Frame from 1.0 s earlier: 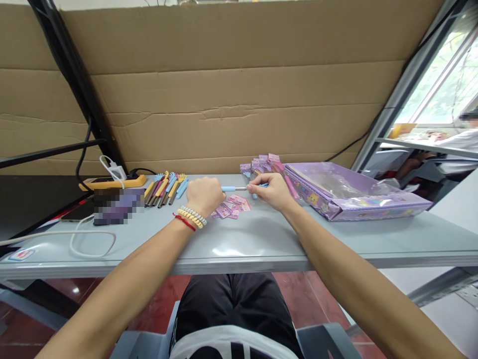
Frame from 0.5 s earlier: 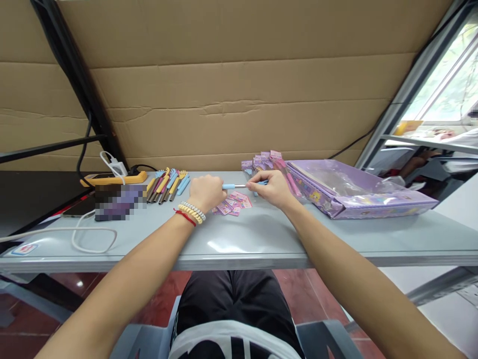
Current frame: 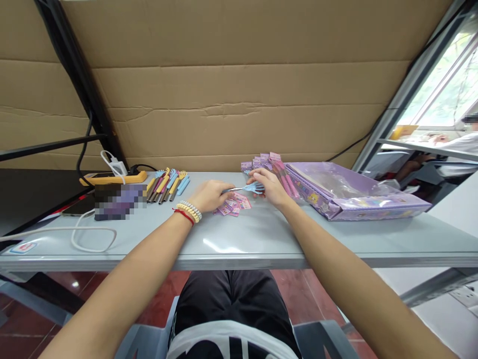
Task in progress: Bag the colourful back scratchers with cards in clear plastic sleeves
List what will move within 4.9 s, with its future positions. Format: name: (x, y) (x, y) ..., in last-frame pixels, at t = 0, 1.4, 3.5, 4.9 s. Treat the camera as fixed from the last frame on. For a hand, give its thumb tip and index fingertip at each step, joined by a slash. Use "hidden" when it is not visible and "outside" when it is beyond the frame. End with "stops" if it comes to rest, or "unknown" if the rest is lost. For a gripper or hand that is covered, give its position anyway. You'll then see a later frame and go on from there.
light blue back scratcher: (233, 189) (224, 192) (212, 172) (255, 180)
left hand: (232, 192)/(235, 190) (224, 194)/(224, 194) (216, 172)/(216, 180) (238, 212)/(239, 183)
right hand: (252, 176)/(249, 177) (265, 183)/(263, 183) (218, 200)/(218, 196) (245, 197)/(255, 186)

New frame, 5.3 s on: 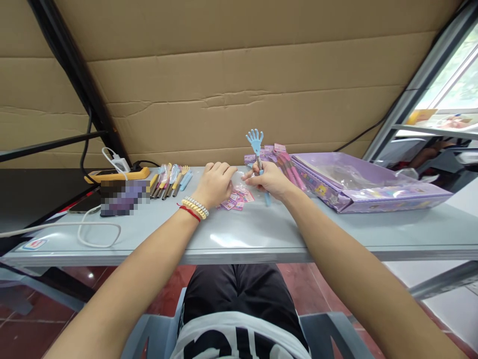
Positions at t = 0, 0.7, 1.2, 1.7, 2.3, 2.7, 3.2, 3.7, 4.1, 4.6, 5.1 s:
light blue back scratcher: (260, 168) (252, 172) (251, 164) (253, 170) (250, 180) (234, 186) (229, 180) (222, 178) (212, 181) (218, 180) (225, 179)
clear plastic sleeve: (213, 179) (209, 179) (201, 178) (198, 177) (198, 179) (198, 181) (198, 181) (201, 181) (202, 181) (204, 180) (216, 180)
left hand: (228, 182)/(236, 173) (229, 181)/(237, 175) (221, 177)/(225, 173) (211, 174)/(215, 169) (217, 178)/(221, 172) (222, 185)/(228, 182) (217, 182)/(221, 178) (217, 180)/(222, 175) (225, 184)/(231, 183) (235, 189)/(237, 188) (232, 182)/(235, 174)
right hand: (247, 184)/(258, 171) (236, 184)/(244, 175) (248, 172)/(251, 177) (255, 177)/(255, 179) (252, 186)/(258, 183) (243, 192)/(239, 173) (247, 183)/(251, 174) (249, 178)/(251, 167) (240, 188)/(249, 177) (236, 199)/(242, 195) (239, 189)/(252, 193)

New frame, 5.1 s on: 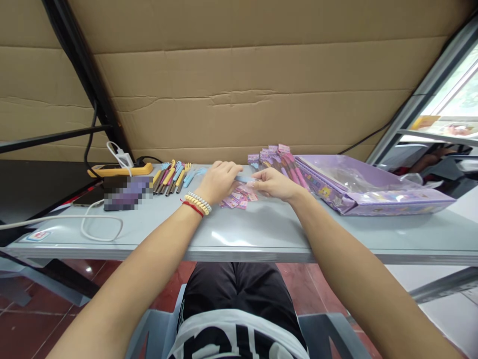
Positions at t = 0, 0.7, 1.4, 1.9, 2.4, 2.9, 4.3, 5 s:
light blue back scratcher: (231, 177) (225, 169) (227, 166) (222, 159) (217, 157) (229, 158) (251, 158) (262, 154)
clear plastic sleeve: (221, 177) (224, 171) (227, 166) (219, 156) (213, 153) (226, 150) (252, 151) (266, 147)
left hand: (237, 181)/(241, 172) (218, 168)/(199, 157) unknown
right hand: (245, 188)/(257, 192) (244, 187)/(253, 190) (241, 200)/(247, 199) (240, 199)/(249, 201) (245, 195)/(241, 183) (240, 187)/(242, 188) (241, 199)/(242, 193) (242, 189)/(250, 191)

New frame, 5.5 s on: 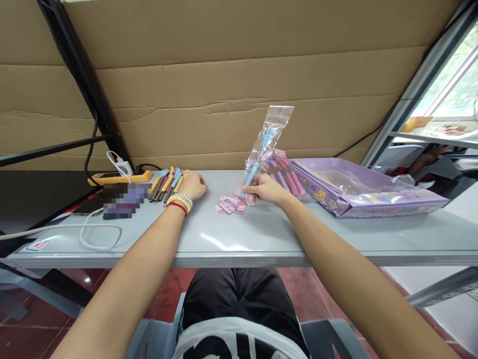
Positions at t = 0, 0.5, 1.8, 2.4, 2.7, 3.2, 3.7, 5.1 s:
light blue back scratcher: (259, 159) (259, 159) (254, 161) (252, 161) (250, 162) stops
clear plastic sleeve: (263, 152) (262, 152) (257, 151) (255, 152) (253, 153) stops

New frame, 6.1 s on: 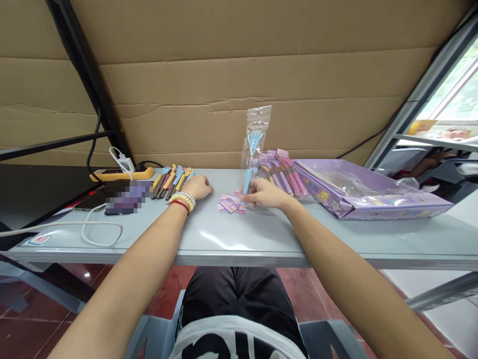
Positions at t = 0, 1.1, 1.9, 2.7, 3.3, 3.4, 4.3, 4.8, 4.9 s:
light blue back scratcher: (250, 164) (254, 161) (227, 141) (232, 153) (242, 172) stops
clear plastic sleeve: (252, 154) (258, 154) (229, 135) (238, 148) (248, 170) stops
small pink card: hidden hidden (250, 196) (249, 193) (285, 162) (284, 162) (291, 160) (284, 158) (283, 159)
left hand: (210, 190)/(209, 190) (242, 201)/(245, 190) (228, 170)/(225, 175) (226, 169)/(222, 176) (225, 181)/(222, 187) (225, 182)/(223, 187) (222, 179)/(218, 183) stops
right hand: (240, 200)/(243, 198) (239, 198)/(244, 194) (247, 185)/(249, 188) (247, 192)/(249, 192) (282, 165)/(284, 166) (281, 166)/(283, 168) (290, 165)/(299, 162) (282, 162)/(284, 162) (281, 164)/(283, 164)

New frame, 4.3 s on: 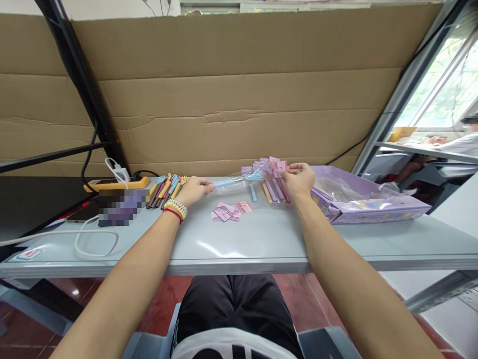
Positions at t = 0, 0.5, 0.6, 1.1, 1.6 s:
light blue back scratcher: (236, 179) (235, 180) (235, 181) (236, 182) (253, 186)
clear plastic sleeve: (243, 178) (241, 180) (241, 180) (241, 181) (254, 181)
small pink card: (282, 168) (275, 166) (274, 167) (274, 166) (269, 158)
left hand: (216, 187)/(213, 192) (216, 187)/(212, 191) (215, 187)/(212, 192) (216, 187)/(213, 192) (244, 202)/(239, 204)
right hand: (281, 172)/(289, 169) (273, 170)/(275, 170) (272, 172)/(275, 171) (273, 166)/(272, 170) (269, 159)/(269, 159)

